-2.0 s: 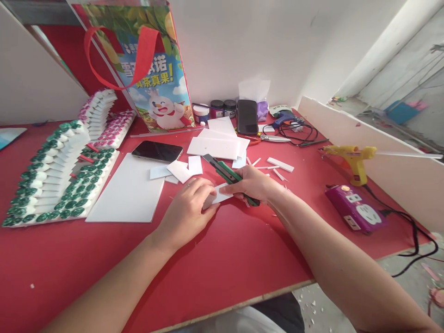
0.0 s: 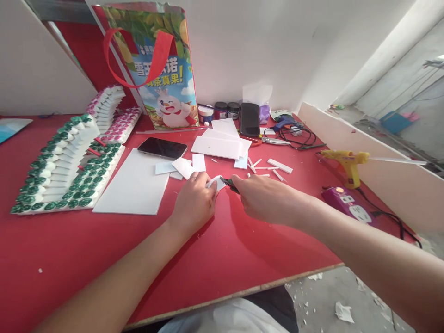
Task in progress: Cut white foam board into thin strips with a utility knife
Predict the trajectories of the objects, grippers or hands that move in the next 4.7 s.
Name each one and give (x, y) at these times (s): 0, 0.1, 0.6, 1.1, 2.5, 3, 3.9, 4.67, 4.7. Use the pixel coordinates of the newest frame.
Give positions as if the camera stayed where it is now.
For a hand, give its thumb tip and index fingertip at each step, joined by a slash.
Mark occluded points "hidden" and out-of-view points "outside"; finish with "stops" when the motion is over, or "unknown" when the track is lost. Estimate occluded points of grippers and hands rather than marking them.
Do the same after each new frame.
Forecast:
green and black utility knife: (232, 186) (235, 189) (259, 176) (236, 160) (255, 148) (216, 167) (227, 164) (236, 161) (236, 161)
small white foam board piece: (216, 184) (216, 184) (219, 184) (210, 168) (200, 169) (196, 170) (208, 176) (214, 174) (214, 174)
small white foam board piece: hidden hidden hidden hidden (232, 149) (209, 172) (210, 177) (215, 175) (215, 175)
left hand: (216, 188)/(216, 193) (217, 187)/(217, 192) (216, 187)/(222, 177) (206, 179)/(209, 155) (199, 168)/(198, 173) (200, 167)/(198, 167) (209, 176)/(209, 164) (211, 180)/(216, 162) (211, 181)/(216, 163)
right hand: (249, 196)/(241, 196) (254, 202)/(242, 196) (260, 185)/(261, 191) (220, 161)/(231, 170) (237, 154)/(245, 158) (208, 184)/(214, 178) (213, 171)/(225, 176) (223, 163)/(233, 170) (222, 163)/(233, 170)

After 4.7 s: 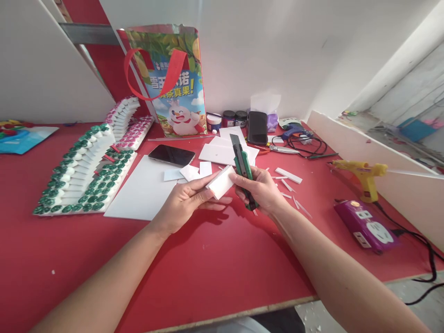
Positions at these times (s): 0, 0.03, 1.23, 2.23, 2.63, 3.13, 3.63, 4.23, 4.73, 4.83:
small white foam board piece: (221, 183) (221, 183) (224, 188) (222, 180) (219, 179) (226, 194) (225, 185) (222, 183) (213, 184) (214, 184)
small white foam board piece: (222, 185) (222, 185) (228, 189) (225, 181) (222, 180) (229, 196) (228, 187) (225, 185) (216, 186) (216, 186)
left hand: (218, 190)/(223, 172) (218, 191)/(223, 172) (220, 187)/(228, 192) (223, 193)/(223, 187) (219, 190)/(221, 190) (218, 190)/(225, 199) (220, 185)/(222, 192) (217, 186)/(217, 190) (206, 180)/(207, 181) (206, 180)/(208, 181)
right hand: (230, 173)/(240, 180) (230, 173)/(240, 180) (227, 199)/(233, 191) (234, 179)/(238, 182) (238, 168)/(239, 172) (232, 190)/(246, 189) (227, 180)/(244, 184) (227, 183)/(244, 183) (220, 188)/(226, 186) (219, 189)/(227, 187)

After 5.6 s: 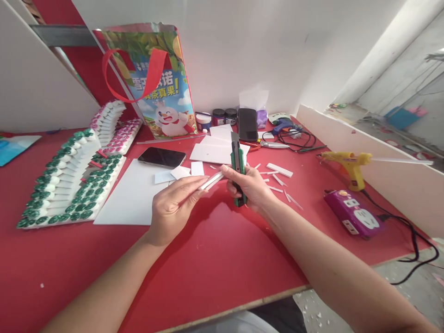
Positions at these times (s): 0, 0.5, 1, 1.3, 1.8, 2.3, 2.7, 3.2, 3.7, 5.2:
green and black utility knife: (238, 169) (237, 171) (236, 170) (235, 161) (225, 188) (236, 178) (246, 159) (241, 163) (226, 176) (226, 178)
small white foam board piece: (211, 180) (203, 174) (207, 177) (198, 171) (207, 181) (207, 184) (218, 204) (219, 207) (210, 187) (210, 192)
small white foam board piece: (213, 183) (215, 186) (215, 189) (220, 179) (221, 203) (223, 211) (223, 211) (222, 211) (211, 189) (209, 193)
left hand: (202, 190)/(210, 179) (195, 184)/(200, 173) (197, 186)/(205, 175) (192, 180)/(194, 169) (200, 188)/(207, 182) (199, 189)/(207, 184) (214, 211)/(221, 209) (224, 222)/(214, 213) (216, 200)/(208, 181) (199, 181)/(207, 170)
right hand: (220, 166)/(227, 174) (218, 174)/(233, 179) (219, 181)/(226, 178) (224, 180)/(226, 176) (223, 221)/(227, 200) (230, 212)/(235, 188) (229, 182)/(236, 172) (228, 185)/(234, 174) (211, 187)/(227, 192) (212, 194)/(232, 198)

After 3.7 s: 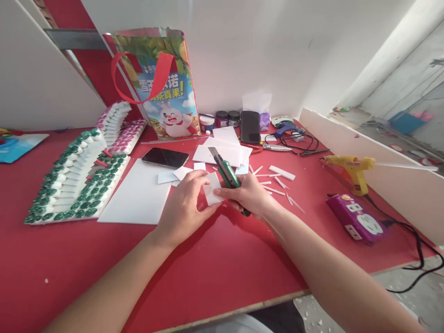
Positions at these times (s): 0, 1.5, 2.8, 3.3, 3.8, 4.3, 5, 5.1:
green and black utility knife: (229, 178) (229, 179) (232, 175) (224, 177) (238, 175) (234, 181) (226, 176) (230, 177)
small white foam board piece: (212, 189) (212, 193) (215, 186) (207, 191) (195, 194) (214, 197) (211, 192) (207, 189)
small white foam board piece: (214, 191) (213, 194) (216, 187) (208, 192) (197, 195) (218, 199) (214, 193) (210, 190)
left hand: (218, 201)/(211, 183) (202, 182)/(210, 171) (210, 187)/(210, 167) (204, 184)/(204, 183) (196, 186)/(194, 188) (205, 203)/(228, 204) (210, 185)/(210, 182) (205, 181)/(205, 179)
right hand: (213, 188)/(229, 193) (215, 195)/(234, 199) (216, 190)/(232, 193) (211, 194)/(221, 199) (221, 174)/(224, 185) (221, 182)/(229, 192) (214, 199)/(222, 193) (215, 200)/(216, 192)

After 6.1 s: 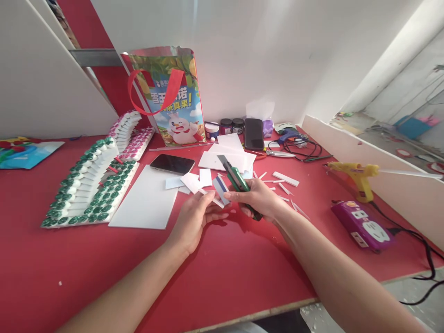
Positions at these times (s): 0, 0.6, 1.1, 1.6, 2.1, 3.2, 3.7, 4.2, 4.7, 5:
green and black utility knife: (239, 184) (237, 154) (244, 169) (285, 164) (237, 184) (236, 181) (235, 188) (235, 184) stops
small white foam board piece: (214, 200) (217, 206) (218, 206) (216, 203) (206, 195) (207, 193) (195, 193) stops
small white foam board piece: (221, 189) (196, 178) stops
wider white foam board rectangle: (248, 172) hidden hidden (276, 165) (221, 183) (218, 187) stops
left hand: (217, 189)/(219, 195) (224, 196)/(219, 210) (225, 197)/(222, 209) (221, 194)/(221, 204) (211, 187)/(215, 190) (216, 190)/(211, 193) (208, 187)/(207, 182) (217, 192)/(208, 199) (216, 191)/(213, 195) (214, 192)/(211, 200)
right hand: (223, 194)/(234, 199) (224, 168)/(234, 170) (238, 178)/(253, 172) (280, 179)/(288, 178) (230, 191)/(236, 195) (223, 189)/(229, 195) (220, 193)/(228, 197) (220, 192)/(228, 195) (222, 192)/(228, 193) (222, 196)/(228, 194)

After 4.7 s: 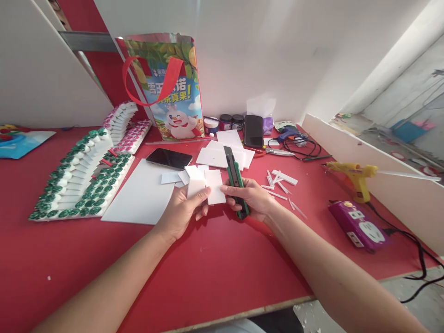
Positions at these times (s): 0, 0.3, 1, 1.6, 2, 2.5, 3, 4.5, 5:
green and black utility knife: (236, 181) (237, 180) (243, 173) (246, 172) (252, 168) (241, 169) (241, 170) (257, 174) (243, 183)
small white foam board piece: (196, 189) (196, 188) (198, 190) (195, 183) (209, 212) (212, 213) stops
wider white foam board rectangle: (215, 186) (215, 184) (224, 195) (231, 191) (235, 188) (236, 200) (229, 201) (225, 187) (225, 185)
left hand: (214, 188)/(211, 191) (212, 188)/(209, 197) (216, 192)/(212, 196) (202, 179)/(206, 194) (226, 216)/(217, 200) (230, 218)/(238, 220) (223, 204)/(234, 193) (228, 189)/(228, 189) (229, 189)/(226, 191)
right hand: (221, 189)/(226, 189) (221, 193)/(227, 190) (230, 187)/(230, 186) (234, 183)/(242, 184) (240, 181)/(242, 179) (229, 187)/(229, 180) (237, 183)/(239, 185) (256, 181)/(260, 184) (247, 194)/(245, 193)

